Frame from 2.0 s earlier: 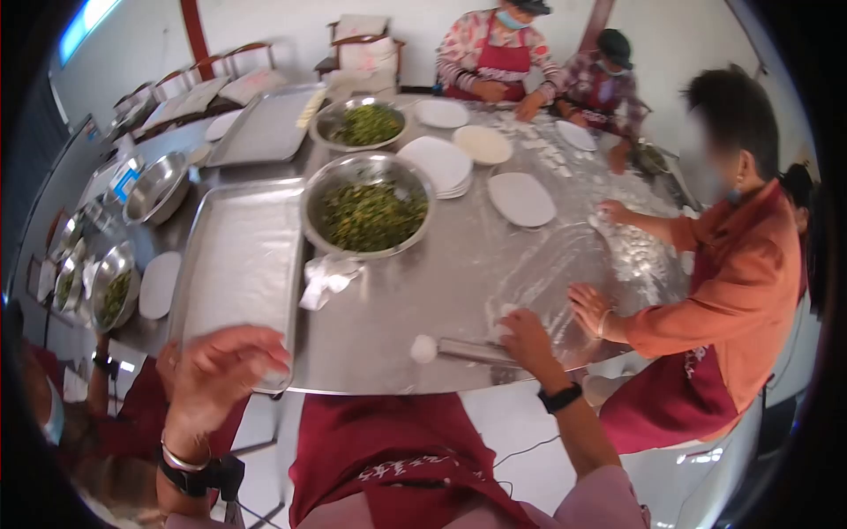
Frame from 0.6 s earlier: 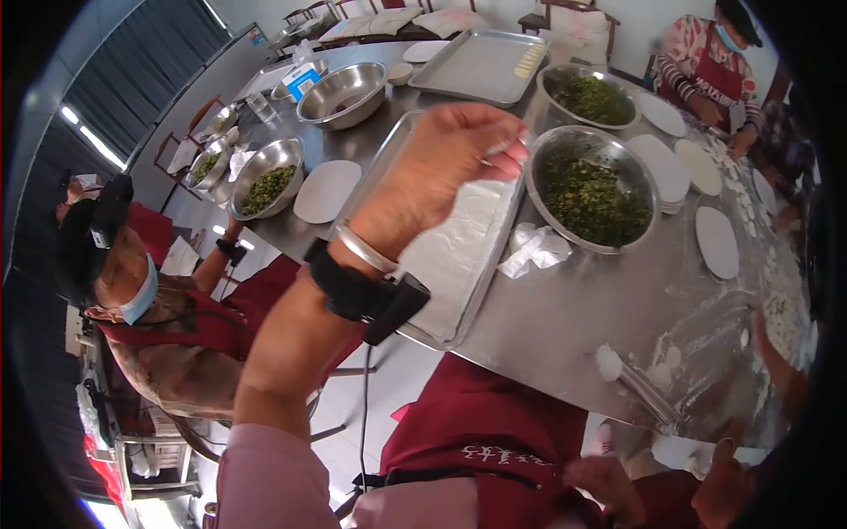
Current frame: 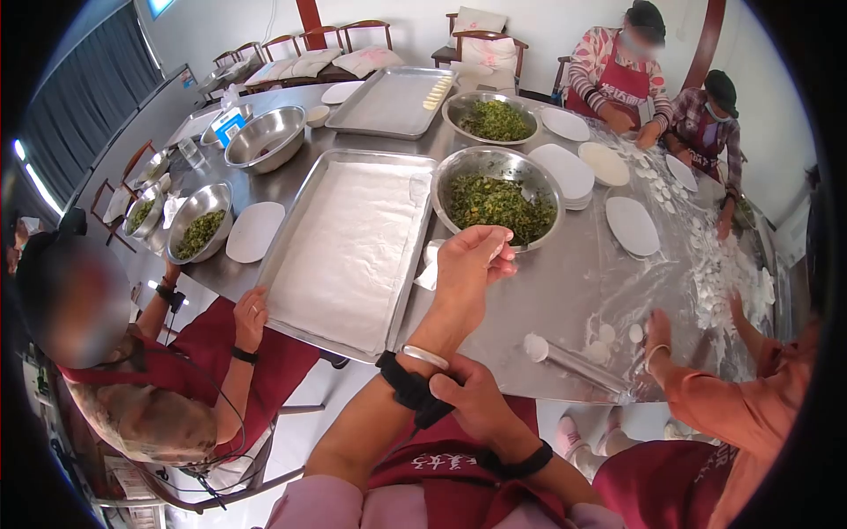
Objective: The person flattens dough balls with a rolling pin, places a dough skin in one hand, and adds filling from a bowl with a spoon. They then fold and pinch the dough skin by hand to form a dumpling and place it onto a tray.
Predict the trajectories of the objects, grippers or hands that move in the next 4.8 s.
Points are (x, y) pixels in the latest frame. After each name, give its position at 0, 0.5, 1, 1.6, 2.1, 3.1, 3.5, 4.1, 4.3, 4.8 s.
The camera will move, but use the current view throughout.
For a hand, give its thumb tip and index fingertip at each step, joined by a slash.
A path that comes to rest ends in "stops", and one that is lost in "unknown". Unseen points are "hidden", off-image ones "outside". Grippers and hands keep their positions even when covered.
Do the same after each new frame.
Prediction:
metal rolling pin: (578, 366) (578, 366) (586, 368) (576, 370) (572, 376) (576, 344) (573, 370) (573, 357) (574, 348) (572, 349)
small round dough piece: (597, 352) (597, 352) (597, 352) (590, 349) (559, 352) (562, 331) (553, 346) (554, 340) stops
left hand: (500, 232)/(510, 235) (543, 280)/(541, 277) (562, 344)/(554, 359) (555, 351)/(544, 368) (558, 348)/(548, 371) (567, 305)/(559, 326) (552, 353)/(541, 370) (557, 332)/(548, 351) (563, 314)/(555, 334) (562, 318)/(554, 336)
right hand: (433, 374)/(416, 363) (444, 402)/(430, 388) (607, 350)/(610, 338) (590, 354)/(594, 344) (567, 346)/(567, 342) (568, 331)/(568, 328) (566, 343)/(567, 341) (565, 338)/(564, 336) (563, 330)/(562, 327) (566, 334)/(565, 330)

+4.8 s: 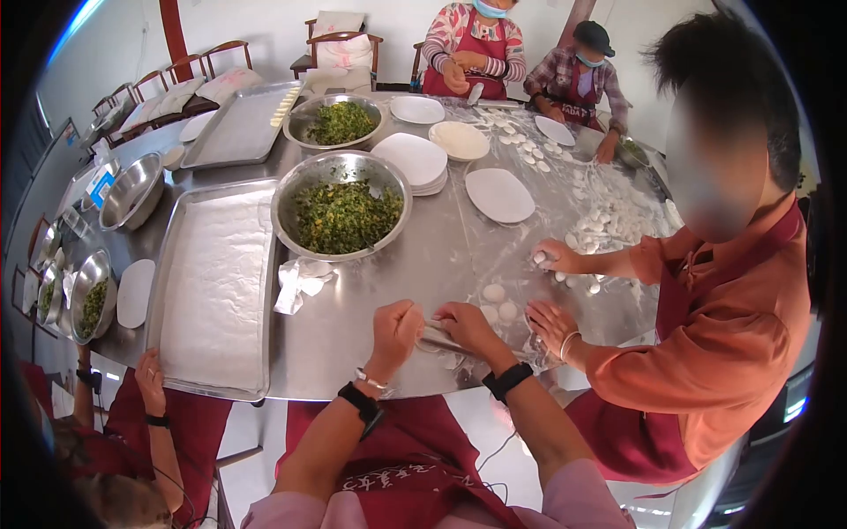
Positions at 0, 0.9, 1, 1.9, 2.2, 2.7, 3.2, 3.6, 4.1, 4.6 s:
metal rolling pin: (443, 343) (449, 367) (447, 346) (444, 342) (449, 367) (447, 360) (445, 343) (448, 359) (449, 378) (442, 373)
small round dough piece: (433, 329) (428, 343) (431, 336) (429, 334) (428, 341) (428, 337) (430, 334) (430, 338) (425, 340) (420, 342)
left hand: (418, 315)/(415, 335) (411, 354)/(410, 375) (412, 324)/(412, 346) (416, 315)/(414, 336) (415, 357)/(410, 376) (415, 348)/(410, 367) (415, 319)/(413, 340) (416, 345)/(410, 364) (419, 373)/(409, 388) (416, 368)/(412, 380)

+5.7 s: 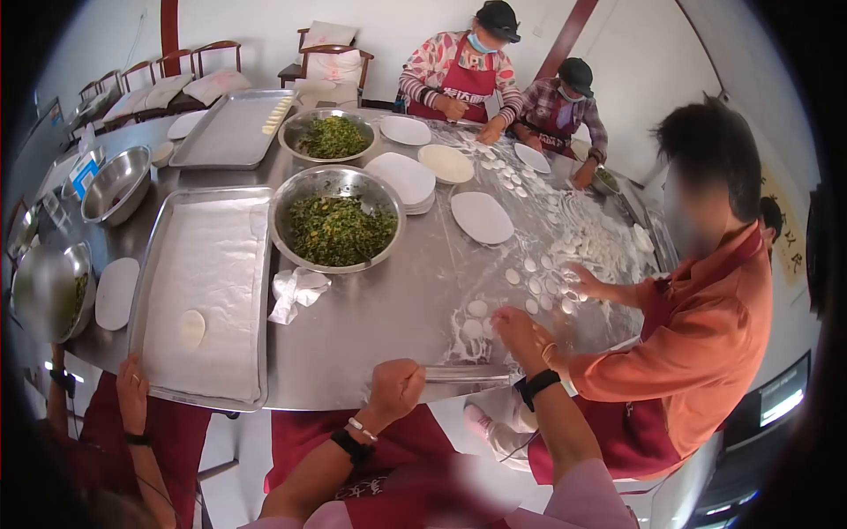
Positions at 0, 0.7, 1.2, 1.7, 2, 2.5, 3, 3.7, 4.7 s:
metal rolling pin: (461, 374) (455, 370) (454, 349) (450, 349) (451, 372) (447, 365) (448, 359) (452, 381) (448, 375)
small round dough piece: (491, 327) (440, 338) (425, 339) (423, 340) (419, 351) (420, 348) (418, 344) (416, 354) (417, 354)
left hand: (422, 371)/(411, 384) (417, 361)/(411, 378) (419, 312)/(420, 333) (418, 321)/(419, 341) (417, 360)/(415, 379) (415, 353)/(413, 369) (413, 341)/(413, 362) (418, 374)/(414, 388) (416, 367)/(413, 383)
right hand: (492, 321)/(490, 317) (446, 335)/(447, 330) (431, 335)/(432, 334) (434, 338)/(434, 335) (430, 341)/(430, 339) (426, 338)/(426, 335) stops

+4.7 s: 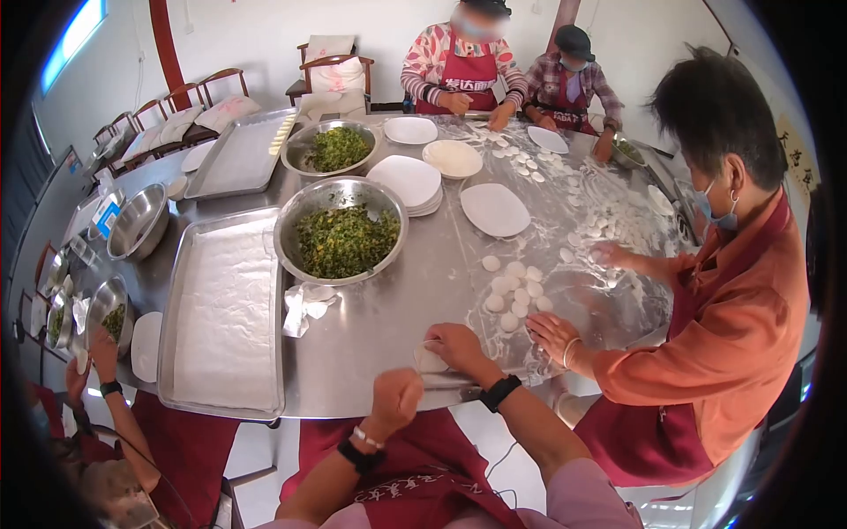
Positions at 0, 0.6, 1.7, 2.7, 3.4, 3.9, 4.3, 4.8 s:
metal rolling pin: (449, 382) (449, 393) (447, 390) (432, 410) (466, 381) (463, 379) (454, 371) (454, 386)
small round dough piece: (430, 358) (433, 361) (430, 363) (276, 336) (216, 344) stops
small round dough piece: hidden hidden hidden hidden (518, 324) (469, 332) (442, 357) (434, 361)
left hand: (414, 375)/(413, 390) (418, 388)/(413, 402) (419, 386)/(412, 400) (422, 405)/(415, 411) (418, 375)/(408, 390) (415, 371)/(412, 388) (413, 350)/(417, 371) (413, 378)/(413, 392)
right hand: (431, 345)/(432, 341) (430, 347)/(432, 341) (427, 347)/(430, 345) (299, 316)/(297, 317) (517, 325)/(522, 319) (470, 333)/(474, 329) (441, 351)/(442, 346) (441, 352)/(443, 351)

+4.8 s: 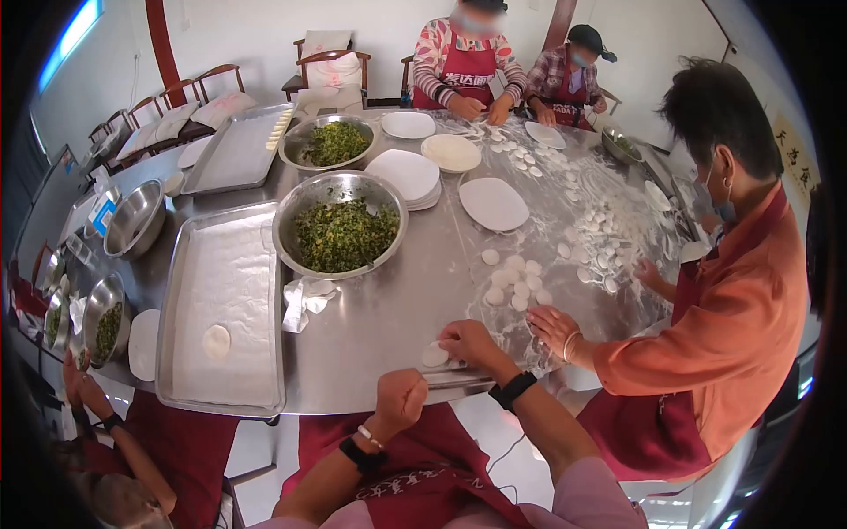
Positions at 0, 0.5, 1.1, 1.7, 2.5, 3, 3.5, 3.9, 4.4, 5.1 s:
metal rolling pin: (457, 380) (452, 373) (455, 379) (460, 385) (452, 382) (450, 376) (449, 361) (448, 368) (454, 388) (451, 373)
small round dough piece: (435, 354) (436, 352) (434, 354) (459, 334) (432, 356) (434, 357) (434, 345) (434, 350) (432, 354) (433, 357)
left hand: (416, 372)/(415, 386) (416, 366)/(413, 382) (416, 368)/(413, 384) (423, 390)/(418, 404) (417, 381)/(415, 394) (415, 372)/(415, 386) (414, 344)/(415, 360) (416, 358)/(415, 373) (422, 389)/(418, 402) (417, 364)/(416, 378)
right hand: (442, 345)/(444, 345) (439, 340)/(439, 340) (440, 346)/(441, 343) (459, 327)/(462, 322) (434, 343)/(435, 341) (433, 343)/(434, 339) (434, 339)/(434, 336) (437, 344)/(438, 341) (431, 344)/(435, 342) (429, 344)/(431, 342)

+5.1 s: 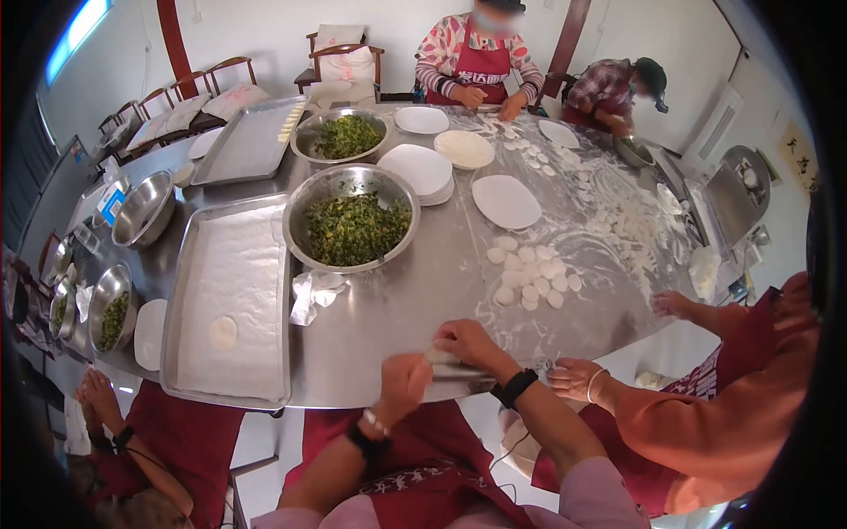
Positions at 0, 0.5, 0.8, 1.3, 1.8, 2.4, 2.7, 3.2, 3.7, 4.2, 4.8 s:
metal rolling pin: (459, 372) (462, 387) (449, 360) (455, 405) hidden hidden hidden hidden hidden hidden hidden
small round dough piece: (441, 354) (435, 352) (446, 346) (409, 343) (243, 340) stops
left hand: (426, 361)/(424, 376) (429, 386)/(425, 399) (423, 344)/(424, 357) (436, 402)/(430, 404) (442, 385)/(434, 387) (441, 377)/(432, 382) (440, 375)/(432, 380) (438, 381)/(440, 380) (432, 320)/(427, 328) (420, 328)/(417, 336) (429, 325)/(425, 333)
right hand: (437, 341)/(440, 339) (438, 338)/(439, 337) (441, 339)/(444, 335) (386, 340)/(383, 338) (439, 292)/(441, 280) (503, 318)/(505, 305) (498, 325)/(502, 316) (449, 344)/(450, 338) (449, 335)/(455, 334) (451, 333)/(451, 331) (445, 339)/(443, 335)

